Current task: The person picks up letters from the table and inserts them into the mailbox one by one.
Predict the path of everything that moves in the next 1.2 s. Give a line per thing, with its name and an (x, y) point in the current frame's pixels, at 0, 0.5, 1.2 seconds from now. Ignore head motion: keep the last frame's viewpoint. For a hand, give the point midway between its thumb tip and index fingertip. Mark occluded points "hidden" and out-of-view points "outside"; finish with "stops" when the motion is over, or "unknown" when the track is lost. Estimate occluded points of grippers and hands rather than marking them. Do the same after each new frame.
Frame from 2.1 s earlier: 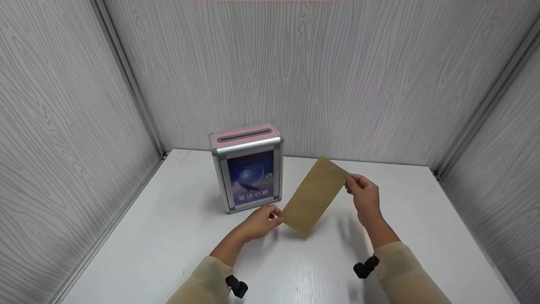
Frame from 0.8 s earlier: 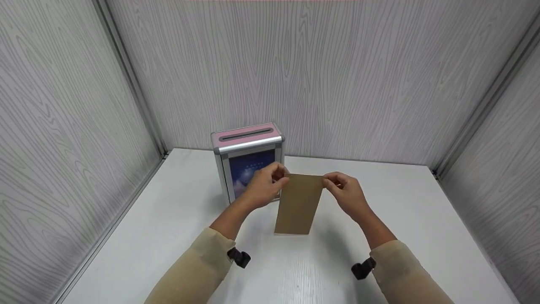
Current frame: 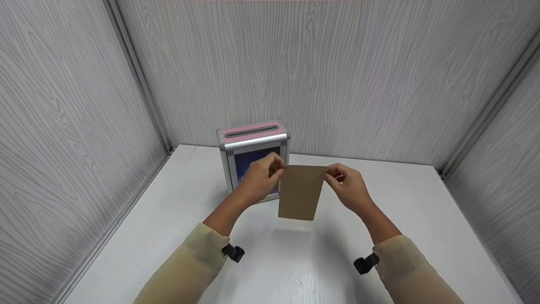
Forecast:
brown paper envelope: (300, 193) (296, 184) (289, 171)
left hand: (281, 165) (272, 160) (262, 147)
right hand: (319, 172) (314, 161) (306, 145)

